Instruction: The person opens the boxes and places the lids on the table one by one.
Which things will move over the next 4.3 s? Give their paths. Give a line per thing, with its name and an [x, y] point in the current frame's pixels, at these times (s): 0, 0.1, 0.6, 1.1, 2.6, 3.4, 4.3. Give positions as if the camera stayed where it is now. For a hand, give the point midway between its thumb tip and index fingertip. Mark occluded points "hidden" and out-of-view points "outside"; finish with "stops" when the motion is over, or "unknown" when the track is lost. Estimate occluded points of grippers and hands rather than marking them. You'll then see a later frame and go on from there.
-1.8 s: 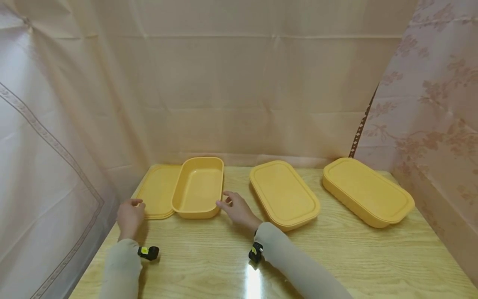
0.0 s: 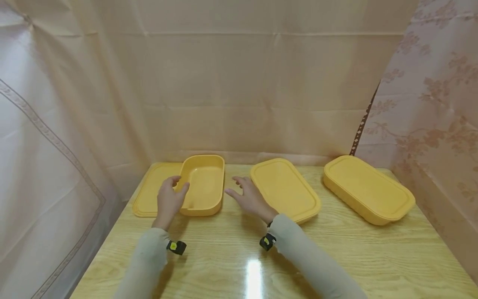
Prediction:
left hand: [185, 180] [187, 180] [197, 179] [210, 175] [242, 180] [256, 190] [264, 197]
right hand: [229, 183] [231, 182] [235, 179] [239, 178] [278, 176] [296, 179] [307, 186]

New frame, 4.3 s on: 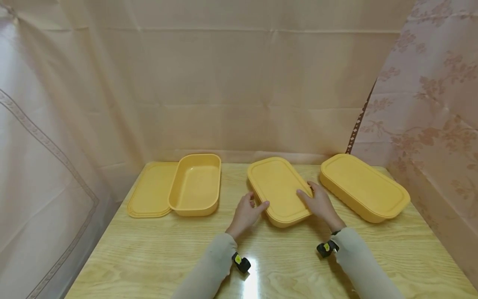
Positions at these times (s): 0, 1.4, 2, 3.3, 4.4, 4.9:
yellow plastic lid: [280, 189] [281, 189] [281, 189] [283, 184] [289, 184] [293, 185]
yellow plastic box: [280, 197] [280, 197] [281, 196] [283, 193] [289, 192] [293, 193]
left hand: [261, 197] [266, 199] [262, 195] [260, 189] [266, 187] [270, 186]
right hand: [304, 185] [305, 192] [305, 192] [306, 192] [311, 192] [315, 193]

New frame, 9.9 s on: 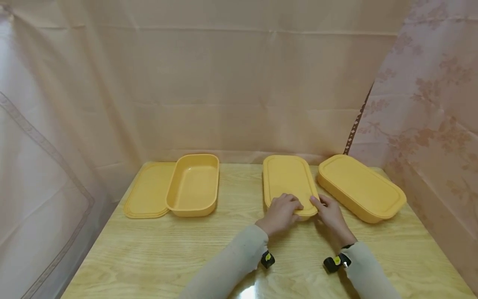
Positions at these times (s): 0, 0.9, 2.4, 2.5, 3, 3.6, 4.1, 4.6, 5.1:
yellow plastic lid: [290, 185] [291, 186] [290, 184] [290, 184] [291, 183] [290, 180] [288, 178] [286, 175] [284, 172]
left hand: [303, 213] [302, 215] [305, 217] [305, 217] [304, 214] [302, 206] [300, 203] [298, 202] [291, 196]
right hand: [312, 194] [310, 206] [309, 211] [309, 212] [309, 210] [310, 209] [312, 205] stops

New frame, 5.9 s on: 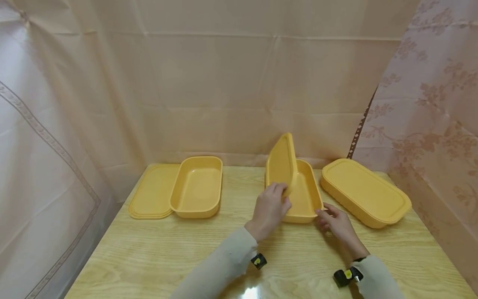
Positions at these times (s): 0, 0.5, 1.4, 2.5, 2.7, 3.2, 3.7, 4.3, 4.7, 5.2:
yellow plastic lid: [282, 168] [277, 165] [271, 164] [268, 175] [268, 175] [268, 176] [266, 179] [262, 181] stops
left hand: [287, 193] [282, 191] [273, 190] [271, 197] [270, 197] [270, 200] [267, 203] [264, 205] [262, 206] [260, 206]

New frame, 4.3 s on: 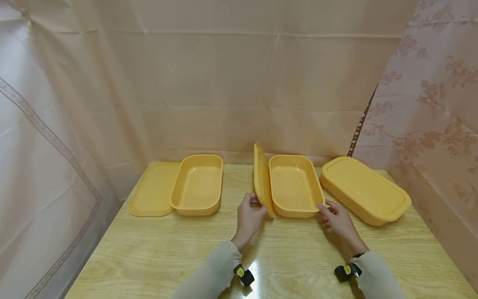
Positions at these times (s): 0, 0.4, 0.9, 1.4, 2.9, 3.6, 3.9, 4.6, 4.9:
yellow plastic lid: [262, 179] [260, 180] [259, 180] [256, 181] [248, 186] [246, 188] stops
left hand: [264, 203] [262, 204] [260, 204] [257, 204] [247, 213] [242, 214] [244, 217] [254, 217] [259, 214]

